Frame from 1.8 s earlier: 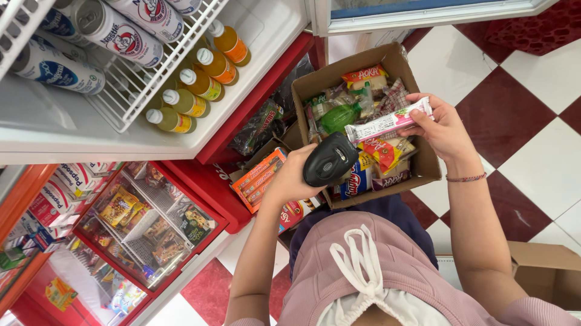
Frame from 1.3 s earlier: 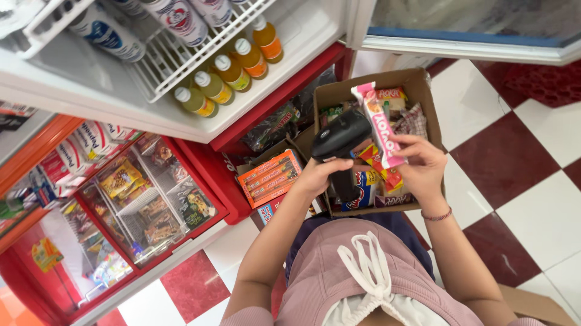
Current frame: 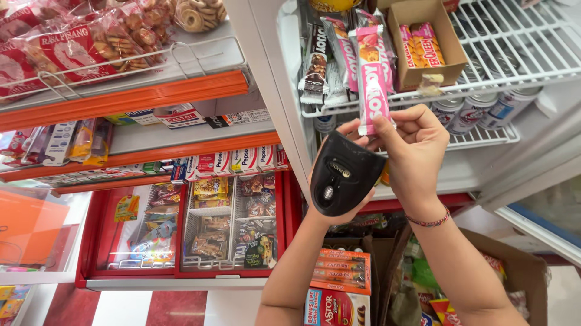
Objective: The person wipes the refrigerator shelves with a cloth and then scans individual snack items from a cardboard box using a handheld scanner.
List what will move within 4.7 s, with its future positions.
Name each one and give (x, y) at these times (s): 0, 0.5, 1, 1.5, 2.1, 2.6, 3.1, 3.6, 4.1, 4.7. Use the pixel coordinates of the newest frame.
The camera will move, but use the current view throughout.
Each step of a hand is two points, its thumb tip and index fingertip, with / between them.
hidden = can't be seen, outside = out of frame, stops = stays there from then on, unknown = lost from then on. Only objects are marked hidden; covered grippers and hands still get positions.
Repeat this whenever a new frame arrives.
black handheld barcode scanner: (343, 174) (347, 135) (349, 213) (399, 296) (375, 285) (371, 295) (374, 290) (377, 293) (395, 325) outside
pink Soyjoy bar: (372, 80) (353, 45) hidden hidden hidden hidden hidden hidden hidden (351, 96)
pink Soyjoy bar: hidden hidden hidden hidden hidden hidden (388, 252) (418, 281) (419, 297) (480, 313)
left hand: (375, 187)/(359, 135) (375, 146)/(334, 87) (366, 224)/(362, 204) (407, 313)/(400, 299) (382, 296)/(377, 287) (377, 306)/(373, 293) (382, 302)/(379, 294) (384, 310)/(382, 299) outside outside
right hand: (379, 117)/(388, 117) (362, 83)/(372, 73) (382, 190)/(392, 178) (415, 288)/(420, 282) (378, 267)/(378, 258) (364, 257)/(367, 258) (391, 254)/(395, 250) (441, 292)/(436, 286) (446, 322)/(439, 312) (478, 318)/(488, 305)

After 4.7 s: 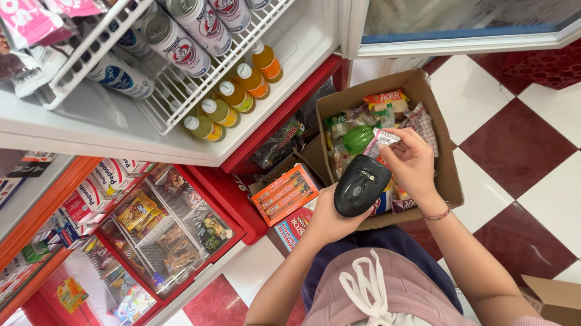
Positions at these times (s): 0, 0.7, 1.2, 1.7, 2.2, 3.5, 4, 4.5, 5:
black handheld barcode scanner: (360, 186) (348, 155) (290, 134) (186, 181) (42, 176) (283, 152) (359, 170) (360, 184) (362, 191)
pink Soyjoy bar: (381, 142) (369, 122) (291, 108) (169, 66) outside hidden hidden hidden hidden
red and white checkered cloth: (419, 122) (419, 122) (419, 122) (419, 122) (419, 122) (419, 122) (419, 122) (405, 137) (401, 137)
left hand: (371, 207)/(367, 189) (371, 174)/(369, 160) (313, 159)/(306, 137) (226, 182)/(157, 136) (90, 161)/(4, 140) (302, 158)/(296, 152) (368, 180)/(359, 175) (367, 192)/(362, 186) (368, 200)/(362, 196)
right hand: (382, 147)/(383, 129) (383, 134)/(381, 117) (337, 160)/(321, 157) (211, 132)/(200, 102) (6, 103)/(20, 81) (317, 139)/(320, 130) (387, 167)/(406, 142) (382, 174)/(405, 145) (391, 171)/(403, 150)

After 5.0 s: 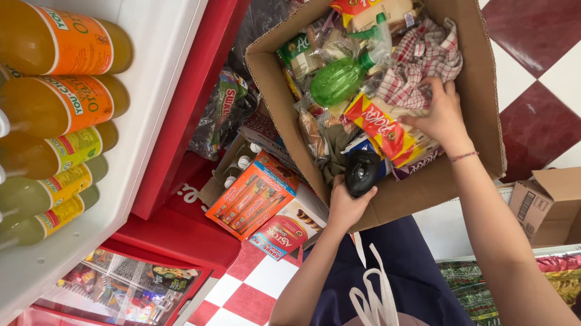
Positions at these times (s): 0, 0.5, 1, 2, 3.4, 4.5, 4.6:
black handheld barcode scanner: (362, 172) (323, 180) (345, 128) (362, 142) (310, 222) (382, 299) (371, 278)
pink Soyjoy bar: hidden hidden hidden hidden (386, 150) (455, 158) (434, 144)
red and white checkered cloth: (421, 65) (438, 107) (439, 122) (426, 126) stops
red and yellow Aoka bread packet: (386, 129) (397, 147) (385, 179) stops
left hand: (374, 190)/(364, 179) (343, 193)/(324, 179) (362, 143)/(348, 127) (367, 163)/(355, 146) (330, 244)/(321, 225) outside/(401, 317) outside/(389, 298)
right hand: (405, 123)/(424, 81) (424, 155)/(445, 130) (411, 181)/(421, 165) (344, 105)/(351, 100) (412, 168)/(423, 146) (441, 199)/(446, 154) (420, 179)/(434, 133)

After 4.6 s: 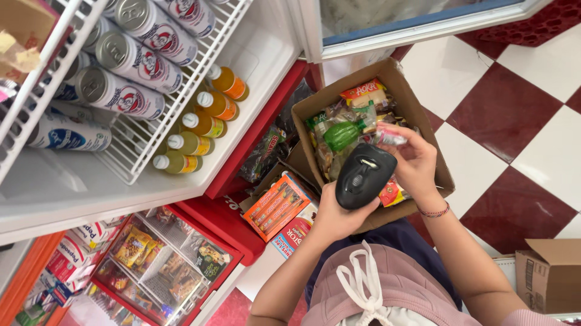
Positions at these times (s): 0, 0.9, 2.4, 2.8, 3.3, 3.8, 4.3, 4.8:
black handheld barcode scanner: (364, 176) (264, 186) outside (24, 210) (292, 186) (341, 177) (325, 169) (331, 167)
pink Soyjoy bar: (389, 138) (256, 125) outside outside outside hidden hidden hidden
red and white checkered cloth: (394, 150) (394, 150) (394, 150) (394, 150) (394, 150) (398, 162) (377, 185) (367, 189)
left hand: (376, 202)/(372, 188) (295, 206)/(261, 166) outside (74, 205)/(38, 184) (304, 202)/(296, 190) (351, 190)/(345, 183) (336, 178)/(322, 172) (340, 175)/(334, 175)
right hand: (383, 146)/(385, 128) (301, 156)/(293, 138) outside outside (334, 143)/(341, 121) (373, 188)/(384, 165) (351, 205)/(355, 199) (371, 191)/(386, 169)

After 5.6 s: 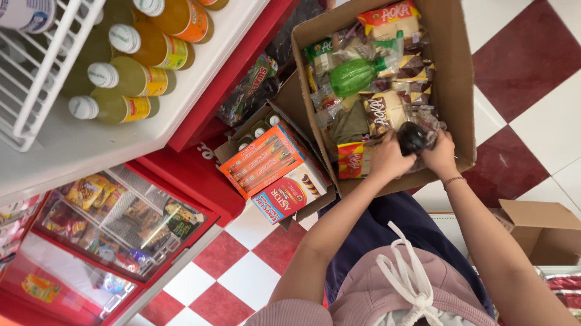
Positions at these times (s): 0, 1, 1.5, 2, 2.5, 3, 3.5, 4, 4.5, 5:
black handheld barcode scanner: (412, 139) (409, 131) (397, 120) (385, 110) stops
red and white checkered cloth: (427, 131) (413, 95) stops
left hand: (413, 154)/(396, 133) (397, 159)/(395, 144) outside outside outside outside outside (485, 256)/(417, 250) (315, 246)/(279, 255) (215, 211)/(186, 215)
right hand: (420, 147)/(431, 125) (444, 150)/(452, 137) outside outside outside outside (566, 65)/(570, 64) (419, 182)/(429, 169) (313, 208)/(310, 201) (224, 198)/(220, 187)

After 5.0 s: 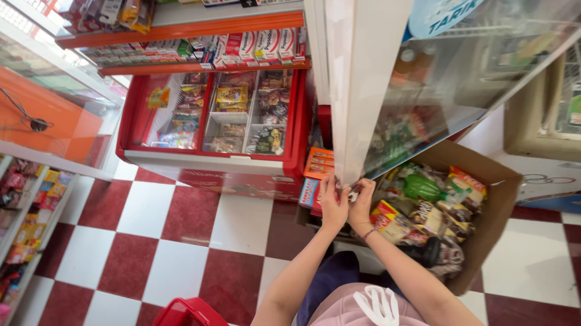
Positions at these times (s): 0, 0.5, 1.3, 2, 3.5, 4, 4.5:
black handheld barcode scanner: (425, 251) (425, 251) (425, 251) (418, 277) (381, 247) (381, 252) (407, 239)
glass refrigerator door: (436, 77) (425, 63) (395, 78) (359, 83) (359, 83) (359, 83) hidden
brown and yellow striped bread packet: (456, 226) (456, 226) (456, 226) (456, 226) (456, 226) (423, 242) (439, 225)
left hand: (346, 188)/(333, 173) (331, 142)/(323, 130) (344, 122)/(323, 109) (411, 267)/(413, 251) (402, 251)/(399, 249) (405, 257)/(400, 253) (455, 253)/(436, 237)
right hand: (344, 190)/(357, 184) (328, 150)/(340, 142) (327, 142)/(330, 119) (425, 282)/(442, 272) (413, 257)/(417, 244) (409, 250)/(413, 247) (490, 228)/(492, 237)

